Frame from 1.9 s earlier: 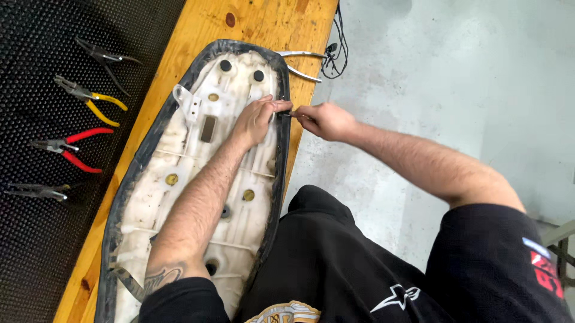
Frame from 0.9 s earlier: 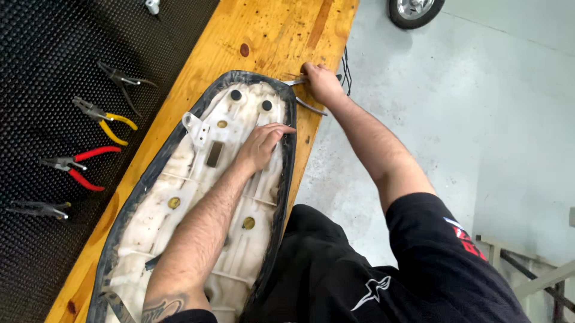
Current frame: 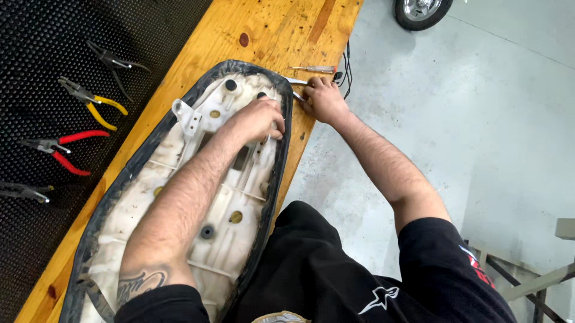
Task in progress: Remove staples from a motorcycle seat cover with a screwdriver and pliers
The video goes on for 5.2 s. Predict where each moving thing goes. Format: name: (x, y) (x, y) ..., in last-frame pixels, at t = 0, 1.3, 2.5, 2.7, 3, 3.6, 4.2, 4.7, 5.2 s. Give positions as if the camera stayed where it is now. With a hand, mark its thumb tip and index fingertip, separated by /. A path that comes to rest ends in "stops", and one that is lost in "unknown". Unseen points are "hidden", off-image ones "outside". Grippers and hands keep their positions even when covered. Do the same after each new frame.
silver slip-joint pliers: (302, 89) (321, 116) (318, 113) (313, 120) (305, 124) (316, 104) (319, 121) (312, 154) (314, 163)
left hand: (281, 138)/(283, 133) (287, 119)/(287, 116) (281, 98)/(278, 96) (285, 101)/(281, 101) (284, 102)/(282, 101) (283, 123)/(284, 125) (279, 141)/(283, 135) (285, 128)/(284, 118) (280, 114)/(281, 120)
right hand: (302, 104)/(308, 100) (338, 124)/(338, 116) (338, 121)/(337, 112) (338, 127)/(333, 117) (324, 133)/(326, 125) (335, 118)/(336, 109) (338, 132)/(338, 125) (336, 157)/(329, 149) (341, 169)/(332, 160)

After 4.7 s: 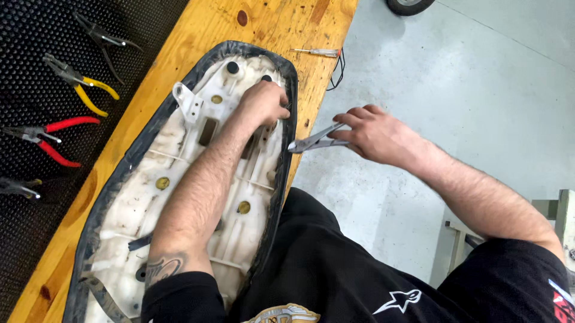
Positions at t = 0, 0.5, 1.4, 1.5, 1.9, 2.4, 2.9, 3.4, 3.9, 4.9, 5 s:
silver slip-joint pliers: (319, 141) (321, 150) (320, 153) (320, 151) (309, 143) (300, 150) (291, 157) (325, 121) (291, 158) (328, 118) (338, 126)
left hand: (288, 114)/(285, 103) (284, 99)/(285, 106) (286, 99)/(291, 92) (288, 101)/(294, 91) (287, 102)/(285, 94) (290, 101)/(287, 97) (294, 100)/(292, 97) stops
right hand: (344, 144)/(336, 136) (348, 156)/(339, 147) (345, 156)/(338, 148) (347, 153)/(339, 144) (344, 133)/(336, 134) (332, 140)/(332, 144) (326, 155)/(332, 149) (319, 155)/(329, 146) (324, 156)/(326, 142) (319, 177)/(307, 154) (332, 173)/(328, 160)

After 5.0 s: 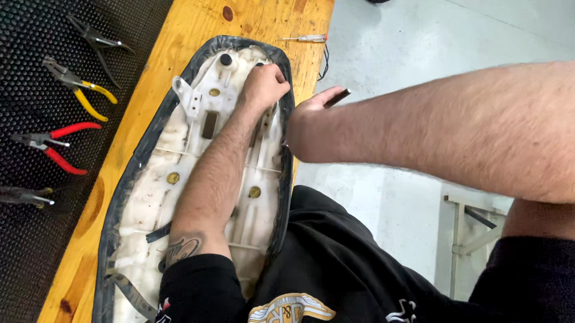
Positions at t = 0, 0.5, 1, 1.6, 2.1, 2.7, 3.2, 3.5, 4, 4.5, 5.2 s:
silver slip-joint pliers: (334, 100) (304, 137) (313, 144) (320, 154) (310, 154) (308, 136) (305, 104) (313, 88) (301, 103) (302, 98) (312, 89)
motorcycle seat with white base and black cover: (198, 179) (197, 177) (197, 176) (198, 174) (221, 168) (222, 163) (209, 151) (202, 151) (204, 180) (202, 181) (210, 178)
left hand: (287, 85)/(284, 82) (284, 84)/(282, 83) (286, 84)/(281, 84) (286, 84)/(281, 84) (277, 93)/(266, 102) (277, 146)/(269, 140) (273, 140)/(271, 151) (278, 144)/(271, 154) (279, 139)/(273, 145) (289, 142)/(281, 138) (295, 104)/(276, 106)
right hand: (334, 145)/(328, 135) (321, 137)/(330, 134) (327, 159)/(329, 148) (322, 170)/(325, 173) (316, 175)/(314, 170) (320, 148)/(313, 137) (319, 119)/(307, 113) (328, 100)/(313, 99) (316, 107)/(309, 105) (313, 106)/(310, 104) (320, 99)/(316, 100)

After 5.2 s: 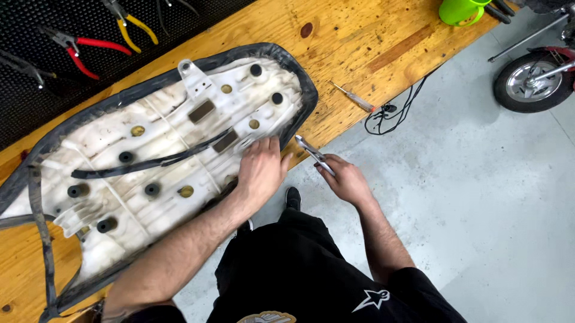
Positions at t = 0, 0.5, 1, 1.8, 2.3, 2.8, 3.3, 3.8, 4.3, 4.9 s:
small clear-handled screwdriver: (355, 98) (355, 98) (355, 98) (355, 98) (352, 96) (324, 115) (315, 112) (323, 119) stops
silver slip-joint pliers: (315, 155) (328, 146) (358, 95) (365, 75) (369, 80) stops
motorcycle seat with white base and black cover: (157, 166) (160, 166) (161, 168) (165, 164) (170, 160) (164, 165) stops
left hand: (290, 156)/(274, 145) (296, 147)/(289, 148) (300, 121)/(292, 125) (300, 120)/(292, 127) (300, 101)/(298, 96) (300, 119)/(281, 92) (298, 117)/(281, 92) (296, 110)/(283, 93) stops
right hand: (317, 168)/(317, 165) (329, 159)/(328, 158) (357, 112)/(362, 109) (368, 91)/(378, 86) (347, 111)/(357, 94) (333, 119)/(324, 115) (324, 117)/(322, 115) (328, 126)/(317, 121) (324, 124)/(311, 117) (326, 128)/(317, 122)

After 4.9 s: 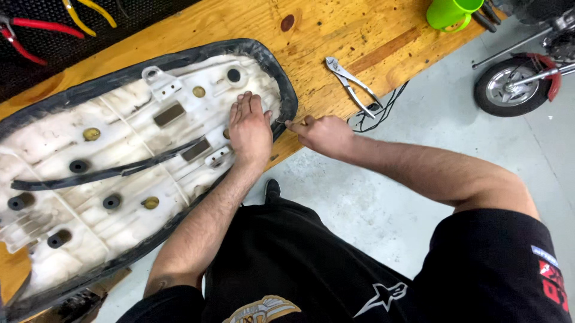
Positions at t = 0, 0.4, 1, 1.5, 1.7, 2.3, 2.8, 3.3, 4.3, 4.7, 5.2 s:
small clear-handled screwdriver: (296, 127) (295, 125) (296, 125) (304, 129) (299, 131) (298, 129) (296, 132) (296, 130) (299, 131) (314, 110) hidden
motorcycle seat with white base and black cover: (117, 173) (116, 171) (117, 173) (117, 171) (118, 173) (148, 148) (162, 140) (148, 146) (119, 172) (115, 171) (114, 170)
left hand: (271, 114)/(256, 97) (271, 112)/(258, 97) (271, 111)/(257, 97) (269, 108)/(258, 97) (269, 112)/(257, 100) (270, 116)/(260, 101) (270, 116)/(259, 100) (274, 122)/(258, 101) (287, 124)/(277, 116) (279, 122)/(272, 119) (284, 122)/(271, 120)
right hand: (302, 134)/(293, 127) (297, 133)/(286, 126) (300, 134)/(290, 121) (293, 123)/(302, 140) (289, 126)/(301, 141) (296, 127)/(311, 143) (294, 129)/(308, 146) (293, 131)/(298, 138) (299, 134)/(293, 152) (312, 118)/(314, 107) (287, 109)/(285, 102)

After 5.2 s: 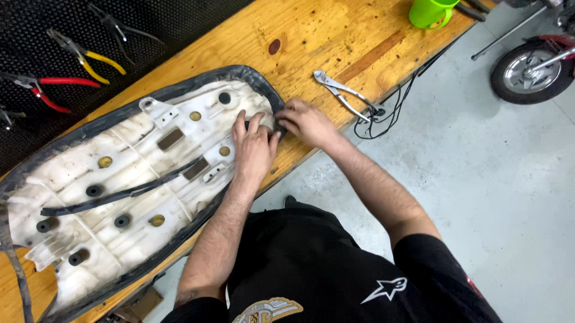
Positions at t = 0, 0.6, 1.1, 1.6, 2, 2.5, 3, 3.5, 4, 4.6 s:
small clear-handled screwdriver: hidden hidden (328, 172) (340, 240) (319, 220) (327, 175) (316, 142) (292, 137) (287, 139) (287, 142)
motorcycle seat with white base and black cover: (128, 194) (162, 159) (226, 124) (222, 132) (217, 132) (210, 135) (135, 192) (125, 196) (121, 195) (178, 164)
left hand: (279, 135)/(268, 135) (283, 150)/(267, 132) (271, 151)/(259, 149) (271, 149)/(263, 145) (274, 148)/(264, 143) (273, 134)/(263, 134) (253, 128)/(239, 119) (269, 142)/(227, 103) (263, 138)/(232, 105) (266, 136)/(237, 113)
right hand: (281, 123)/(278, 117) (305, 121)/(310, 118) (320, 177)/(322, 174) (337, 237)/(337, 234) (320, 222)/(317, 218) (330, 180)/(324, 173) (319, 148)/(311, 140) (294, 143)/(293, 144) (294, 147)/(290, 146) (290, 145)/(282, 144)

